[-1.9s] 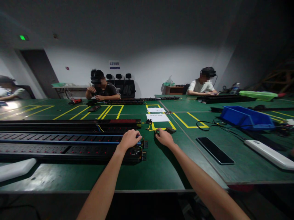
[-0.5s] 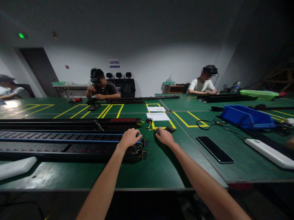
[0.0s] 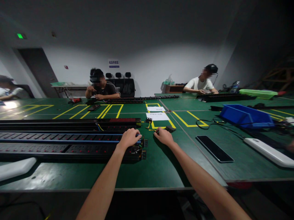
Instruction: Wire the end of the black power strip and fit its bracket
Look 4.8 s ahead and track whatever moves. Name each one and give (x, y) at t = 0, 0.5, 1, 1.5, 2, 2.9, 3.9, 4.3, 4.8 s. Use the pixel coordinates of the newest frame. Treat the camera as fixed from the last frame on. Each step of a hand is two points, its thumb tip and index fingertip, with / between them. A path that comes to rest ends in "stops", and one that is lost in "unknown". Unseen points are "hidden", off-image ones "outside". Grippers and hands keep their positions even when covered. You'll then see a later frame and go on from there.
short yellow-green wire: (153, 130) (153, 130) (157, 127) (160, 125) stops
right hand: (156, 133)/(157, 132) (158, 131)/(157, 131) (158, 127)/(158, 127) stops

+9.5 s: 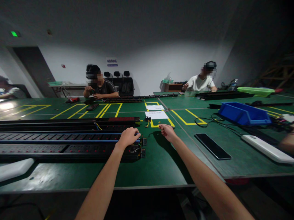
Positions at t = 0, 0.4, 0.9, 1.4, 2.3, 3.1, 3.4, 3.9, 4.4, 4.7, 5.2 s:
short yellow-green wire: (159, 125) (159, 125) (158, 128) (158, 128) (157, 133) stops
left hand: (140, 134)/(138, 135) (140, 134)/(138, 135) (140, 134)/(138, 135) (140, 134)/(139, 135) (125, 120)/(127, 124) (122, 121)/(122, 123) stops
right hand: (158, 126)/(159, 125) (159, 126)/(159, 125) (158, 125)/(159, 126) (158, 126)/(160, 126) (159, 125)/(159, 125) (159, 125)/(159, 126) (167, 126)/(168, 120) (167, 130)/(167, 128) (166, 130)/(164, 126) (165, 126)/(168, 125) (166, 126)/(166, 123)

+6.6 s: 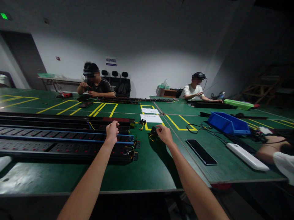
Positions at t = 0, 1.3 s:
right hand: (158, 129)/(156, 127) (152, 135)/(151, 135)

